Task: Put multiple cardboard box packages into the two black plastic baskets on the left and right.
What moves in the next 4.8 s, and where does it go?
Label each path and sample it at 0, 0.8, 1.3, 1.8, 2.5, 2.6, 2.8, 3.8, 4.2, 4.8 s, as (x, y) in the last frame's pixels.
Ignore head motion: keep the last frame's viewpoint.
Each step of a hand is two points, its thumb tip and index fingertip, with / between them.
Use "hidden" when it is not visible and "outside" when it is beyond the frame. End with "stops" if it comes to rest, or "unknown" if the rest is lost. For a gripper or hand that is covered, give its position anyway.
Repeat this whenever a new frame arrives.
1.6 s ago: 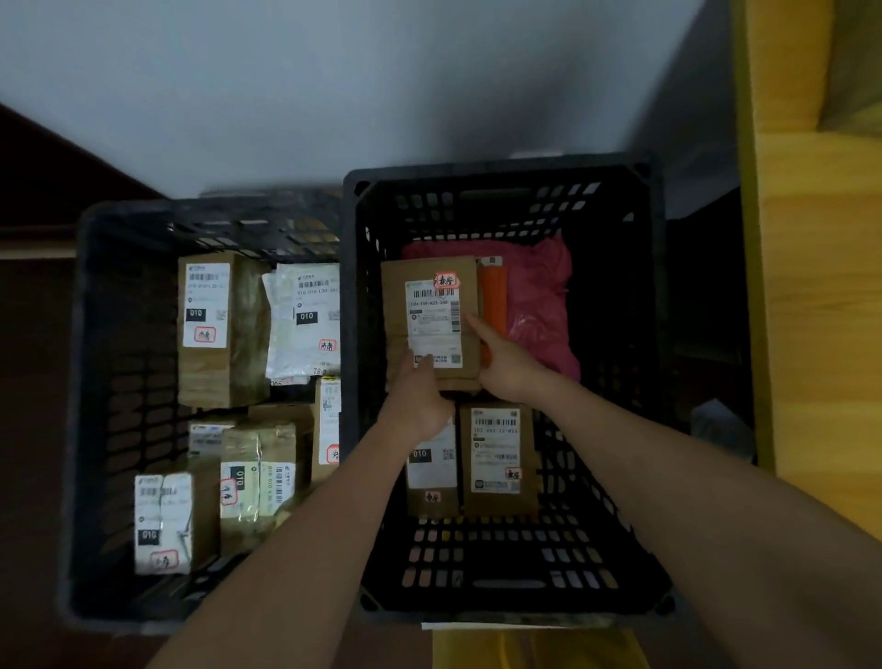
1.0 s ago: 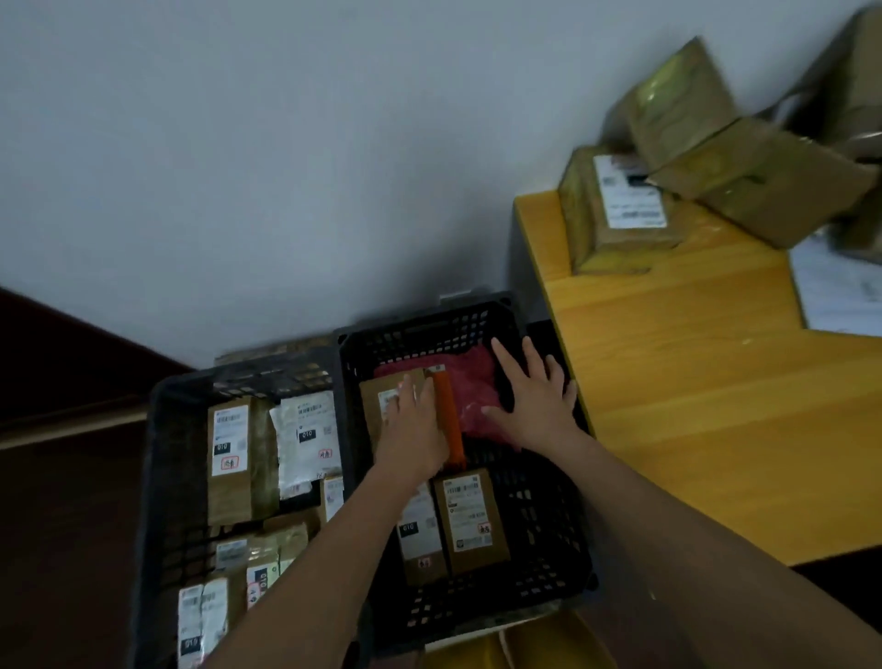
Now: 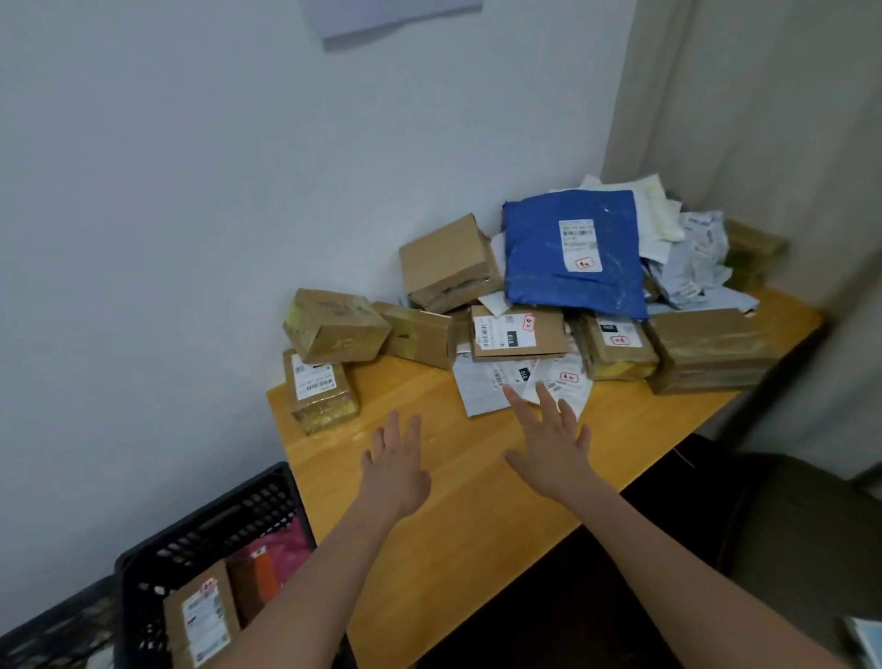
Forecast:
taped HYNA cardboard box with 060 label and two red stickers: (335, 326) (335, 325) (337, 335) (358, 341) (393, 328) (392, 314) (394, 276) (392, 284) (381, 301) (373, 360)
left hand: (420, 468)/(414, 411) (351, 329)/(302, 320) (343, 315)/(313, 332) (376, 353)/(318, 341) (408, 361)/(373, 317) (405, 326)/(364, 304) (386, 290)/(360, 294) (356, 269)/(348, 281) (360, 277)/(342, 270) (394, 337)/(352, 358)
right hand: (502, 445)/(508, 381) (455, 353)/(446, 306) (447, 361)/(435, 320) (430, 312)/(437, 299) (418, 304)/(412, 303) (421, 298)/(414, 290) (427, 272)/(423, 258) (461, 228)/(453, 231) (459, 270)/(442, 250) (437, 324)/(416, 332)

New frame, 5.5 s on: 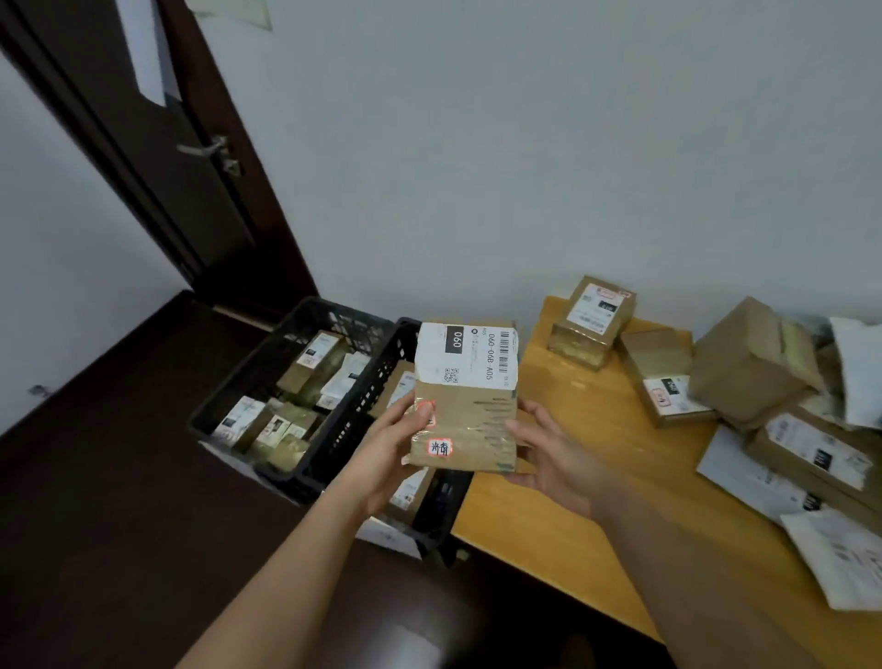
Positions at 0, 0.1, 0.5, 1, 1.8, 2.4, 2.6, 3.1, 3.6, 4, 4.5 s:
taped HYNA cardboard box with 060 label and two red stickers: (464, 396) (408, 414) (270, 466) (238, 416) (297, 395) (347, 372) (351, 375) (337, 362) stops
left hand: (437, 409)/(437, 395) (364, 430)/(372, 412) (195, 485)/(218, 476) (181, 390)/(198, 403) (262, 365)/(269, 368) (305, 375)/(319, 364) (306, 380)/(321, 369) (294, 367)/(307, 352) (282, 362)/(287, 327) (289, 369)/(301, 327) (345, 424)/(368, 367)
right hand: (497, 427)/(502, 399) (425, 439)/(433, 423) (264, 457)/(281, 462) (240, 384)/(252, 410) (297, 376)/(302, 383) (327, 377)/(347, 362) (335, 386)/(350, 366) (323, 374)/(338, 344) (309, 366)/(315, 324) (321, 387)/(332, 338) (358, 460)/(400, 407)

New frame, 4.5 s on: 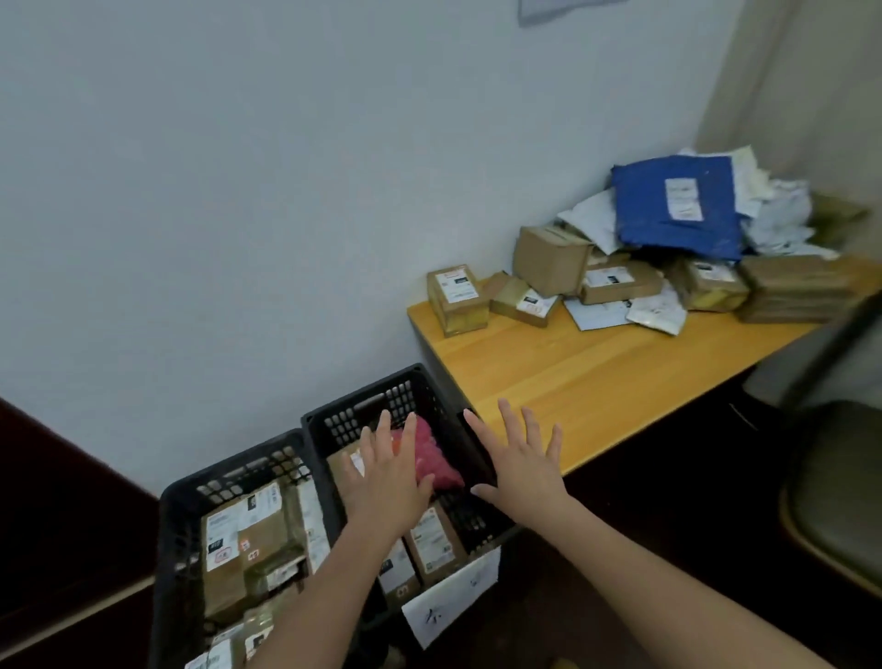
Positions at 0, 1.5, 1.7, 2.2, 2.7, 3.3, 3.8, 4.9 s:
brown cardboard box with long white label and red sticker at bottom corner: (551, 258) (551, 258) (551, 258) (538, 253) (566, 244) (589, 233) (579, 279) (429, 466)
left hand: (433, 466)/(408, 407) (606, 238)/(576, 219) (603, 241)/(563, 222) (587, 240)/(549, 237) (582, 212)/(561, 218) (621, 213)/(594, 217) (613, 254)/(589, 265) (429, 486)/(414, 484)
right hand: (469, 478)/(470, 401) (656, 250)/(661, 209) (646, 251)/(645, 215) (640, 251)/(629, 220) (611, 197)/(600, 220) (626, 196)/(609, 204) (604, 240)/(591, 255) (441, 422)/(432, 429)

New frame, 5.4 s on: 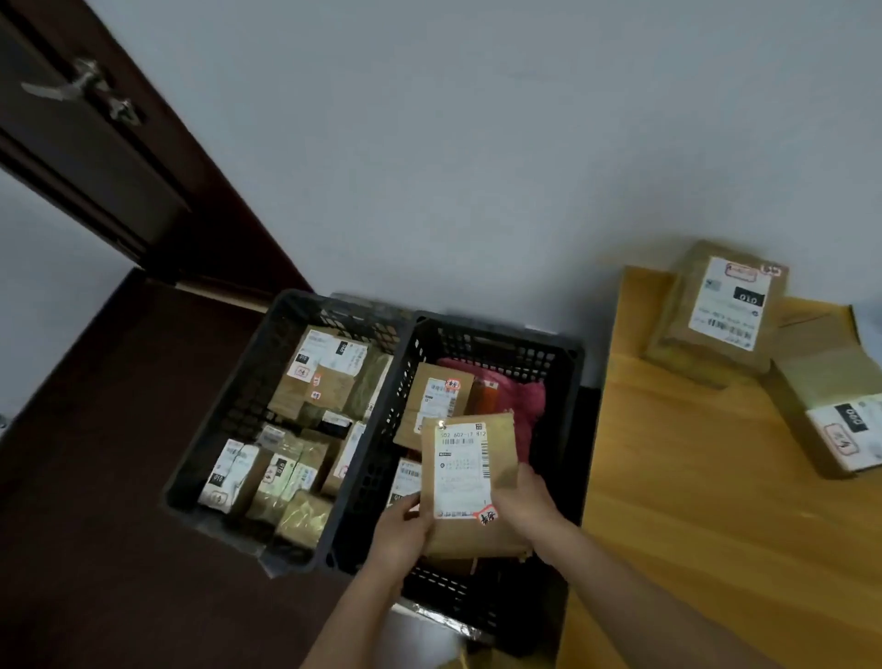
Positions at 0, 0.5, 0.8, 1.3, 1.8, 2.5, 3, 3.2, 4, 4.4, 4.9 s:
brown cardboard box with long white label and red sticker at bottom corner: (473, 484) (506, 419) (508, 419) (514, 421) (513, 429) stops
yellow-taped cardboard box with 010 label: (719, 312) (719, 312) (719, 312) (719, 312) (719, 312) (719, 312) (715, 321) (710, 332) (706, 400) (687, 416) (681, 434)
left hand: (433, 499)/(430, 487) (471, 428)/(478, 407) (481, 447)/(489, 409) (471, 439)/(481, 399) (522, 405)/(531, 346) (713, 370)/(703, 305) (718, 346)/(680, 331) (723, 345)/(684, 346) (717, 365)/(692, 352) (672, 346)/(646, 322) (751, 500)/(693, 459)
right hand: (478, 489)/(495, 478) (506, 434)/(523, 397) (499, 444)/(515, 421) (509, 435)/(524, 391) (574, 429)/(592, 361) (811, 427)/(835, 349) (776, 367)/(771, 339) (774, 388)/(772, 368) outside/(836, 361) outside/(797, 431) (792, 520)/(728, 487)

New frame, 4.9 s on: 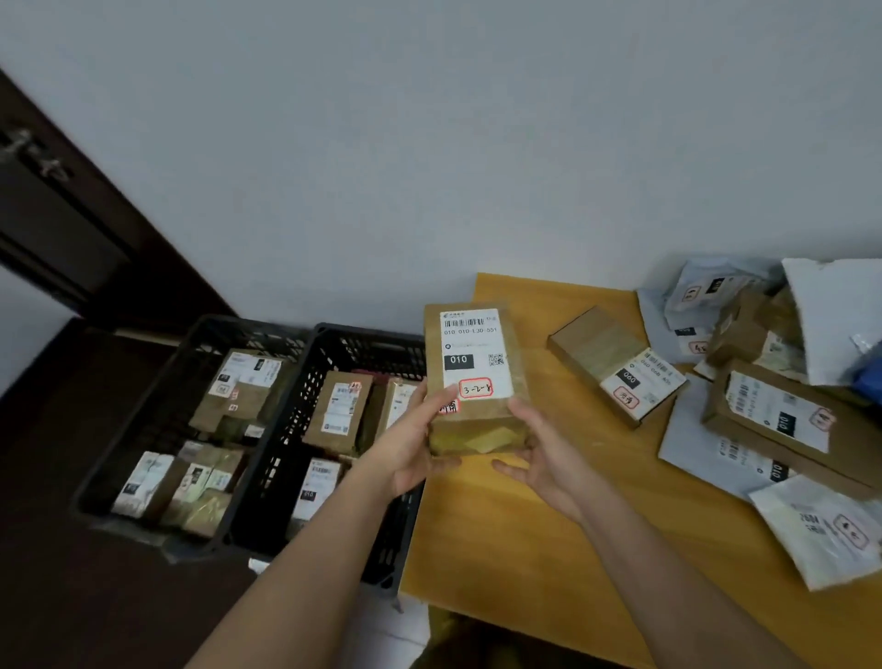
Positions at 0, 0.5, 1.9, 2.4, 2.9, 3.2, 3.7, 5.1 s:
yellow-taped cardboard box with 010 label: (473, 375) (353, 454) (117, 430) (157, 426) (195, 400) (197, 412) (207, 465) (192, 483)
left hand: (467, 389)/(465, 384) (305, 460)/(331, 463) (50, 438)/(65, 428) (111, 416)/(118, 416) (140, 392)/(158, 391) (151, 405)/(166, 402) (162, 451)/(172, 449) (179, 460)/(193, 436)
right hand: (498, 403)/(500, 407) (363, 444)/(374, 428) (114, 428)/(137, 416) (151, 416)/(176, 415) (189, 403)/(213, 398) (191, 411)/(216, 404) (199, 474)/(214, 471) (185, 474)/(227, 432)

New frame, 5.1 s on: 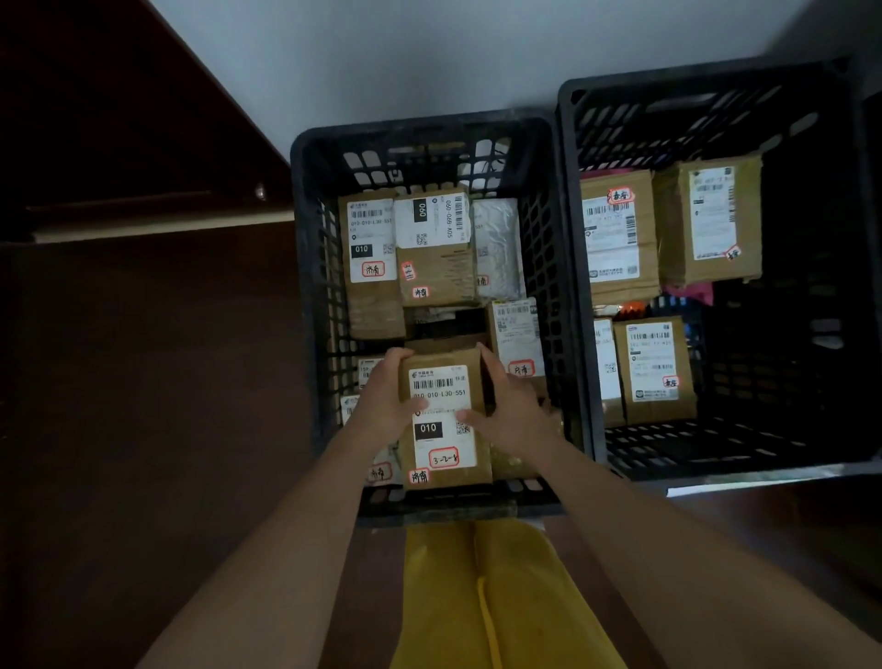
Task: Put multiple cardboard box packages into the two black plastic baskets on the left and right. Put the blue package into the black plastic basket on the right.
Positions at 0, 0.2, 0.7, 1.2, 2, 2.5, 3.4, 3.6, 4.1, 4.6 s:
left hand: (425, 398)/(416, 358) (421, 407)/(392, 342) (432, 485)/(394, 379) (745, 588)/(808, 380) outside outside outside outside outside outside
right hand: (452, 414)/(476, 335) (458, 415)/(494, 334) (513, 463)/(555, 377) outside unknown

